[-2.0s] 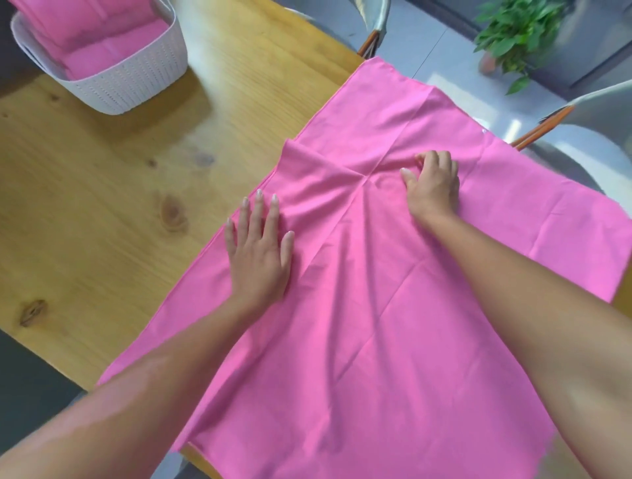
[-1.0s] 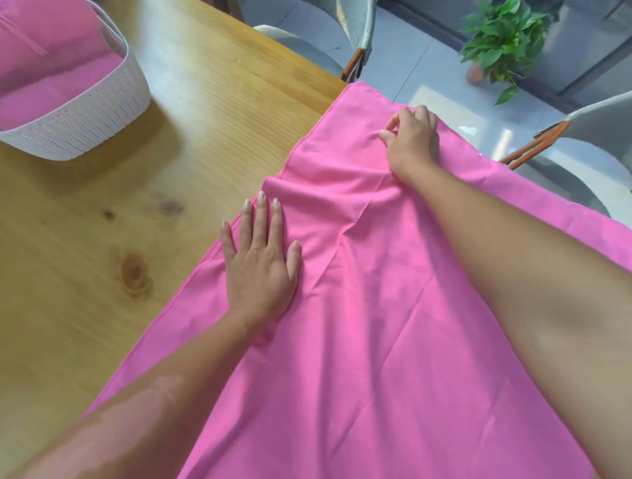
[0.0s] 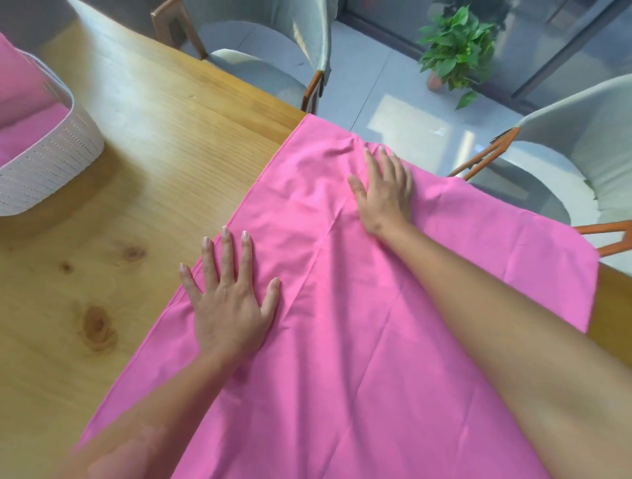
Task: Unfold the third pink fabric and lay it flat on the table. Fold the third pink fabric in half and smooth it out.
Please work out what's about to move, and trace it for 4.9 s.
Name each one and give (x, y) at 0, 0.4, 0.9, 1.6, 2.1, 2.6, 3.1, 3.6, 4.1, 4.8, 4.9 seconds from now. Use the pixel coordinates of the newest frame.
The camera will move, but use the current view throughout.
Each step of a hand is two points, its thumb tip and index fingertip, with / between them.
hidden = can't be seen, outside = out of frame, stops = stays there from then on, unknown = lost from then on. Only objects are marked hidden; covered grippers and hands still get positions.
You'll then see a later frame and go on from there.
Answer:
pink fabric with a hanging loop: (375, 341) (364, 378) (345, 396) (360, 341) (359, 338) (350, 333) (357, 368) (345, 425) (328, 458) (315, 466) (314, 464)
left hand: (272, 278)/(240, 237) (261, 300)/(239, 256) (224, 356)/(220, 304) (325, 221)/(326, 184) (333, 196)/(324, 161) (363, 219)/(362, 182) (319, 411)/(321, 355) (219, 473)/(211, 406) (119, 460)/(123, 406) (138, 405)/(134, 356) (137, 420)/(131, 375)
right hand: (354, 175)/(368, 152) (432, 333)/(464, 311) (423, 373)/(448, 354) (407, 236)/(428, 222) (422, 215)/(442, 201) (536, 287)/(565, 286) (443, 447)/(471, 424) outside outside outside outside

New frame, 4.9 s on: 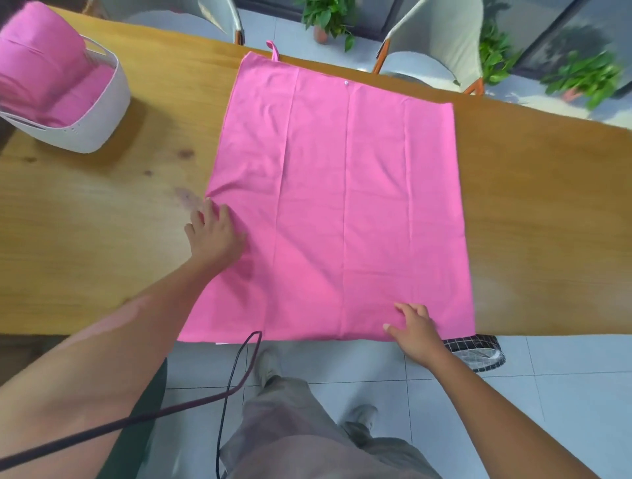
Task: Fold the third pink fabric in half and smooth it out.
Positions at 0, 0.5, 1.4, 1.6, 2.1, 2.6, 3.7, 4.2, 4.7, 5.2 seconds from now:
pink fabric with a hanging loop: (343, 202) (347, 202) (388, 203) (398, 204) (377, 213) (379, 206) (334, 209) (287, 210) (266, 214) (268, 203)
left hand: (239, 232)/(221, 215) (312, 277)/(302, 243) (487, 300)/(459, 288) (470, 292)/(457, 285) (465, 325)/(457, 290) (451, 287)/(442, 292) (298, 296)/(303, 269) (215, 320)/(221, 279) (179, 323)/(182, 291) (198, 302)/(193, 290)
right hand: (384, 327)/(394, 307) (447, 312)/(460, 300) (456, 272)/(451, 259) (457, 268)/(455, 263) (445, 224)/(449, 214) (446, 181)/(442, 171) (383, 110)/(388, 66) (295, 93)/(295, 40) (230, 119)/(222, 74) (234, 125)/(229, 114)

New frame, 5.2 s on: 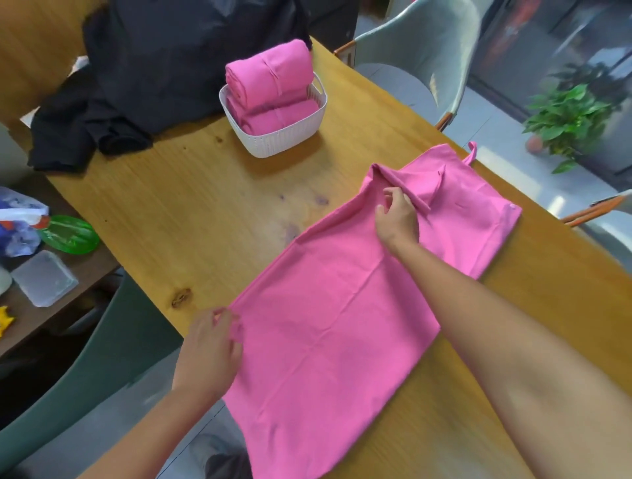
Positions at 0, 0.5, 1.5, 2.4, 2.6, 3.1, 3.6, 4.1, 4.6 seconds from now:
pink fabric with a hanging loop: (355, 296) (365, 283) (367, 290) (375, 275) (374, 279) (377, 276) (387, 267) (392, 260) (401, 253)
left hand: (227, 341)/(234, 323) (268, 311)/(269, 280) (287, 269)/(282, 277) (288, 252)/(283, 257) (290, 252)/(285, 256) (317, 245)/(314, 235) (397, 190)/(409, 185) (449, 163)/(455, 159) (443, 155)/(440, 143)
right hand: (380, 204)/(383, 191) (428, 183)/(459, 151) (456, 145)/(460, 147) (459, 141)/(464, 150) (445, 149)/(449, 155) (447, 152)/(459, 169) (498, 174)/(495, 190) (493, 201)/(506, 204) (494, 212)/(516, 217)

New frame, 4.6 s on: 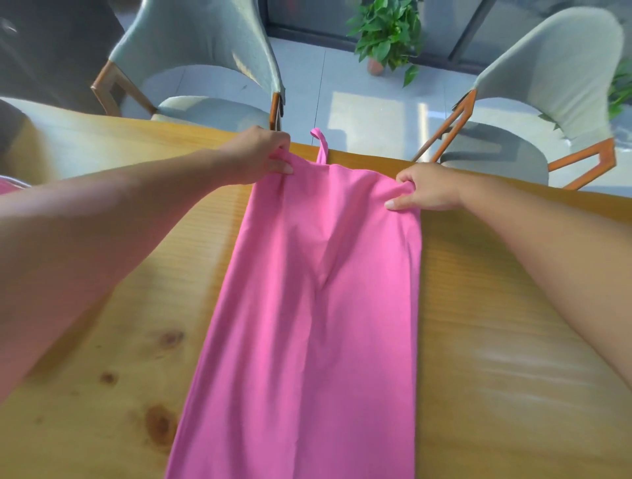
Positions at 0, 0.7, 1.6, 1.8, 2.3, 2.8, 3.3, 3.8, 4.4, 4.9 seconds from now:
pink fabric with a hanging loop: (316, 321) (325, 317) (342, 309) (338, 312) (340, 317) (334, 348) (327, 399) (321, 457) outside outside
left hand: (290, 172)/(276, 160) (319, 161)/(311, 157) (316, 151)/(305, 146) (310, 158)/(304, 150) (332, 204)/(332, 172) (327, 254)/(317, 212) (307, 402)/(294, 336) outside outside outside
right hand: (384, 207)/(408, 201) (399, 193)/(424, 199) (430, 182)/(443, 179) (435, 185)/(456, 170) (411, 226)/(428, 192) (398, 280)/(417, 246) (389, 420)/(414, 351) outside outside outside

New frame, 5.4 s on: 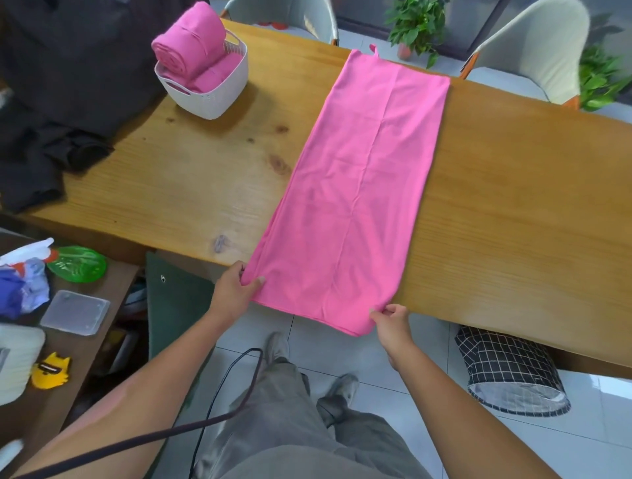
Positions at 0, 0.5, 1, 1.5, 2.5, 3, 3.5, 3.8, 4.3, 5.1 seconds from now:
pink fabric with a hanging loop: (354, 193) (365, 202) (385, 202) (402, 206) (393, 187) (390, 185) (391, 179) (392, 175) (392, 177) (401, 165)
left hand: (264, 278)/(256, 280) (259, 284)/(253, 301) (342, 291)/(338, 291) (413, 313)/(413, 307) (373, 256)/(372, 253) (372, 187)/(359, 183) (371, 160)/(355, 152) (355, 164)/(356, 165) (362, 157)/(354, 151) (398, 154)/(394, 144)
right hand: (371, 311)/(384, 310) (390, 319)/(403, 318) (386, 323)/(384, 319) (392, 327)/(392, 310) (400, 243)/(408, 237) (364, 160)/(369, 147) (345, 138)/(351, 131) (353, 123)/(352, 129) (347, 106)/(349, 102) (382, 83)/(380, 84)

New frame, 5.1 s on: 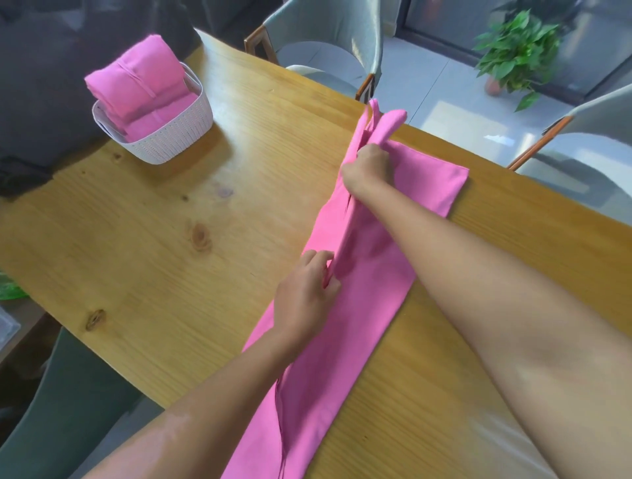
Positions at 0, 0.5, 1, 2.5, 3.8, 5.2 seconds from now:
pink fabric with a hanging loop: (341, 286) (353, 296) (364, 290) (334, 337) (322, 361) (355, 313)
left hand: (329, 278)/(331, 260) (380, 320)/(387, 300) (391, 329)/(396, 305) (268, 407)/(276, 401) (257, 429)/(295, 416) (359, 227)/(352, 238)
right hand: (355, 165)/(357, 163) (426, 192)/(440, 205) (470, 176)/(472, 183) (330, 380)/(338, 383) (300, 475)/outside (316, 331)/(354, 339)

